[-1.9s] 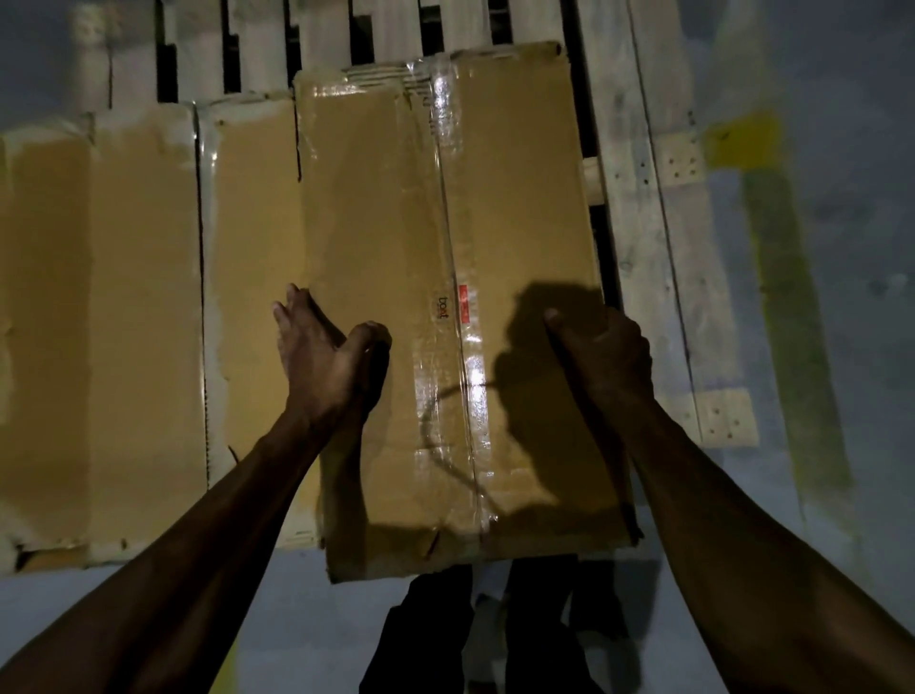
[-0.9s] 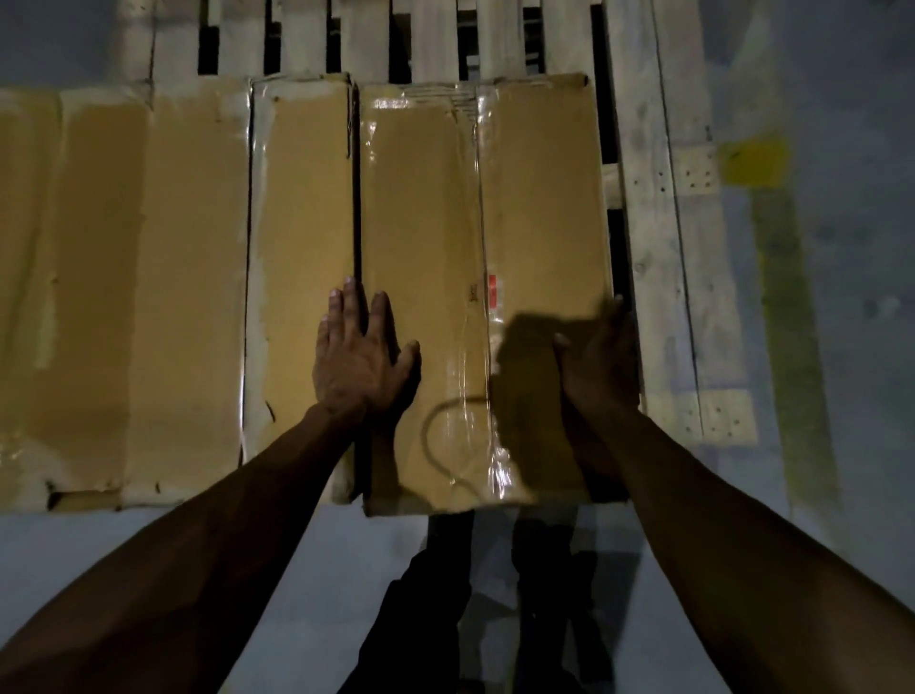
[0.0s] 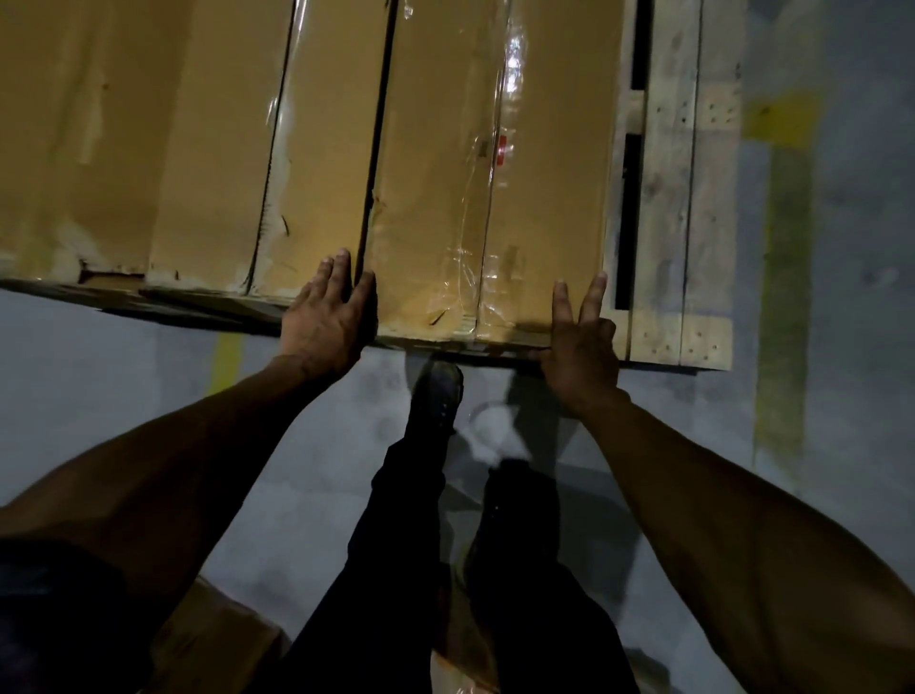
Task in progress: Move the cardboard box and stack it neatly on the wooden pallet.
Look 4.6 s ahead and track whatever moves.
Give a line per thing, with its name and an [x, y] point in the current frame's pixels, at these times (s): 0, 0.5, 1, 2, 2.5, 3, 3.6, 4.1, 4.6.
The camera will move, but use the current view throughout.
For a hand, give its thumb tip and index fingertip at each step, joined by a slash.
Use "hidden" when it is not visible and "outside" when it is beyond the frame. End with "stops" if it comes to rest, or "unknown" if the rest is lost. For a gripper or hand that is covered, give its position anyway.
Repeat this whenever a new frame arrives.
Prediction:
cardboard box with small red label: [493, 157] [492, 149] [498, 140] [500, 134] [518, 103] stops
left hand: [362, 329]/[363, 261] [351, 315]/[363, 260] [362, 309]/[361, 260] [368, 316]/[361, 267] [433, 325]/[407, 313] [786, 341]/[699, 239] outside/[914, 362] outside outside
right hand: [549, 356]/[562, 277] [539, 348]/[560, 271] [535, 342]/[561, 263] [535, 298]/[602, 264] [583, 377]/[595, 365] outside outside outside outside

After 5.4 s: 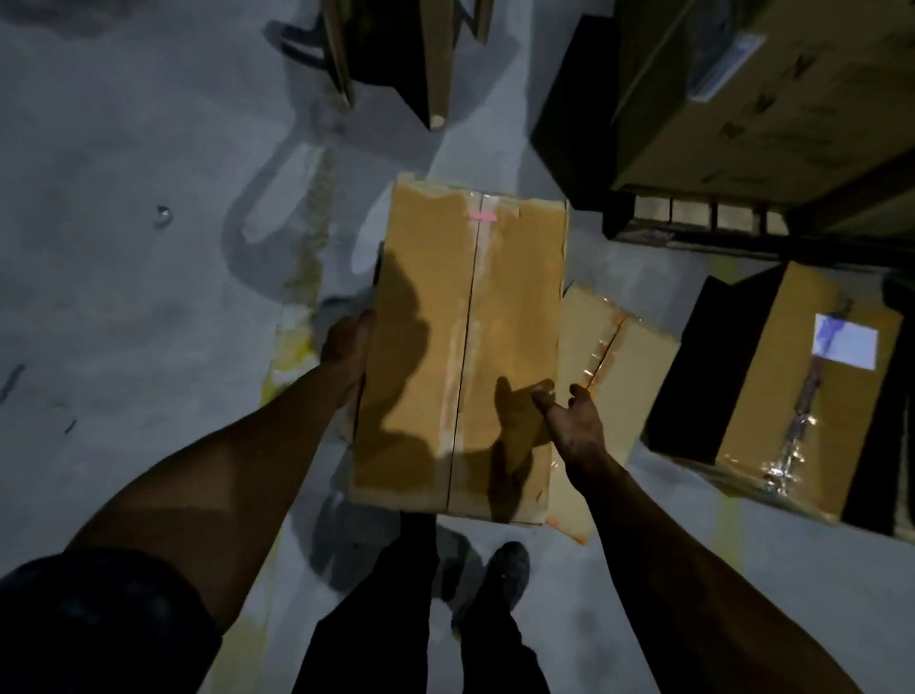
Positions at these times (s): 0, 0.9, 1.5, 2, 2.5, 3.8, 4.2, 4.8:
cardboard box with pink sticker: [463, 351] [465, 364] [609, 466] outside outside outside outside outside
left hand: [371, 310]/[363, 321] [412, 328]/[404, 334] [572, 409]/[509, 392] outside outside outside outside outside
right hand: [537, 386]/[575, 386] [520, 384]/[539, 403] [727, 581]/[721, 582] outside outside outside outside outside

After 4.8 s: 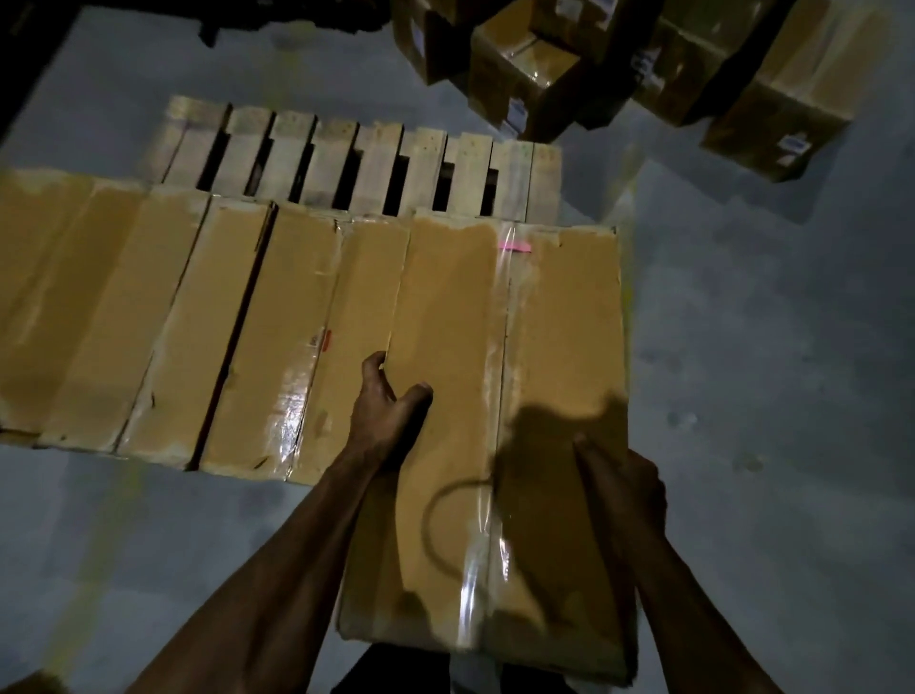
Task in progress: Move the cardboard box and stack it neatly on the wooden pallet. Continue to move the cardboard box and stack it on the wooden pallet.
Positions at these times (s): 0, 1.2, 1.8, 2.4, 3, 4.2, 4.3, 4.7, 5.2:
cardboard box with pink sticker: [499, 429] [480, 375] [481, 342] [474, 327] [467, 330] [437, 341] stops
left hand: [432, 384]/[393, 352] [441, 359]/[400, 321] [417, 437]/[392, 395] [394, 491]/[384, 456] [413, 496]/[384, 465] [851, 631]/[827, 655] [833, 552]/[811, 574] [910, 283]/[847, 312] [878, 88]/[856, 120]
right hand: [584, 431]/[596, 458] [527, 381]/[540, 392] [516, 456]/[551, 425] [529, 518]/[542, 468] [507, 544]/[530, 500] outside/[911, 666] outside/[909, 592] outside outside

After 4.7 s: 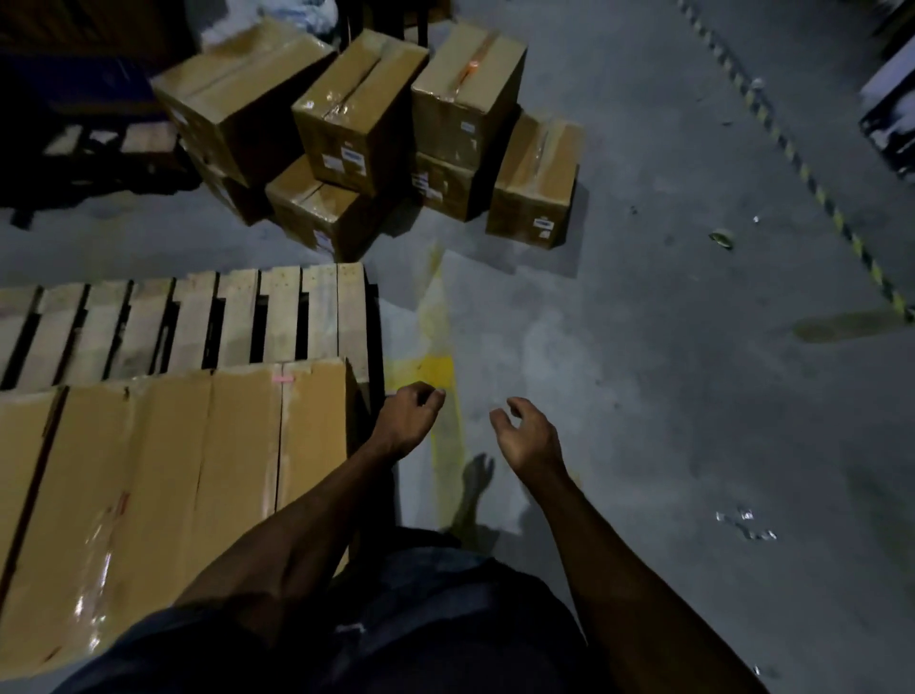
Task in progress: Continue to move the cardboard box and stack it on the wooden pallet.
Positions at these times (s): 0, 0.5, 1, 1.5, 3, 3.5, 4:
cardboard box with clear tape and torn, pale top: [536, 175] [536, 175] [536, 175] [536, 175] hidden hidden [571, 173]
left hand: [444, 388]/[436, 407] [444, 250]/[444, 268] [463, 140]/[452, 165] [500, 87]/[485, 91] unknown
right hand: [496, 407]/[511, 399] [495, 245]/[501, 246] [517, 135]/[522, 143] [557, 62]/[567, 73] unknown

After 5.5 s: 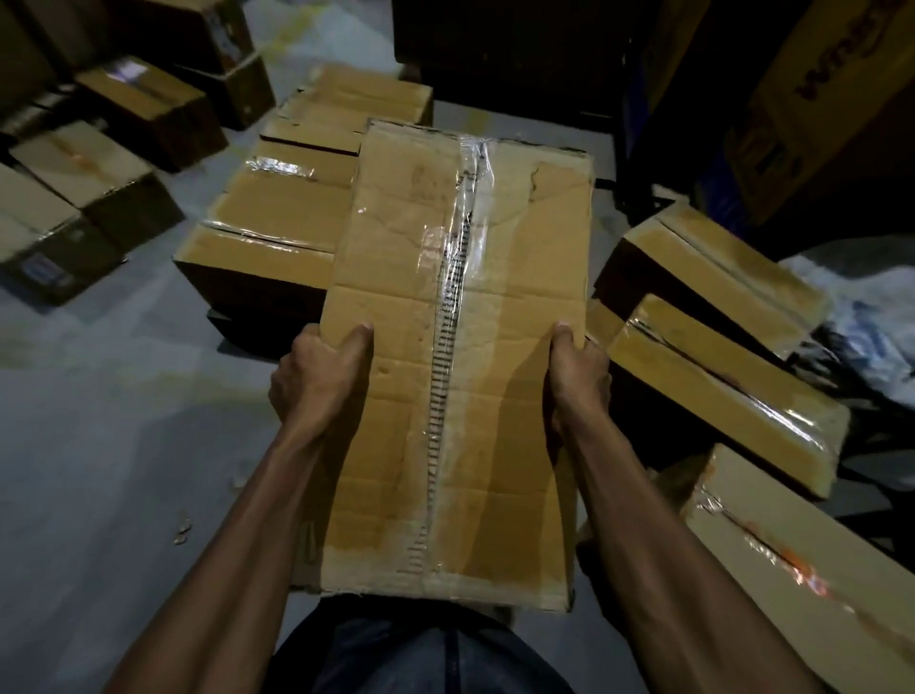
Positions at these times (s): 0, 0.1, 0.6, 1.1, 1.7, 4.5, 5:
cardboard box with clear tape and torn, pale top: [449, 358] [440, 325] [426, 194] [472, 173] [479, 223] hidden [440, 281]
left hand: [365, 321]/[342, 344] [365, 290]/[344, 313] [369, 181]/[350, 208] [419, 189]/[403, 223] [443, 254]/[434, 283] unknown
right hand: [573, 318]/[577, 335] [558, 289]/[569, 310] [516, 179]/[530, 210] [509, 147]/[516, 172] [492, 187]/[505, 205] unknown

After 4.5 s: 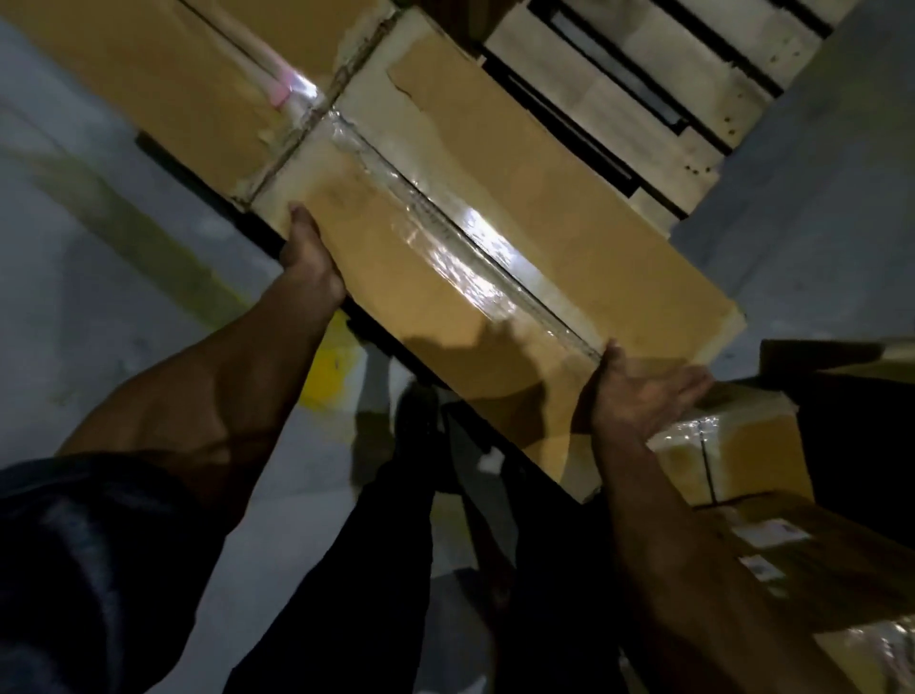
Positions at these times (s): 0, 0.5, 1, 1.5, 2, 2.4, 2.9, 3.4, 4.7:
cardboard box with clear tape and torn, pale top: hidden [477, 247] [472, 243] [482, 241] [474, 233] [465, 229] [472, 237] [489, 249] [497, 249]

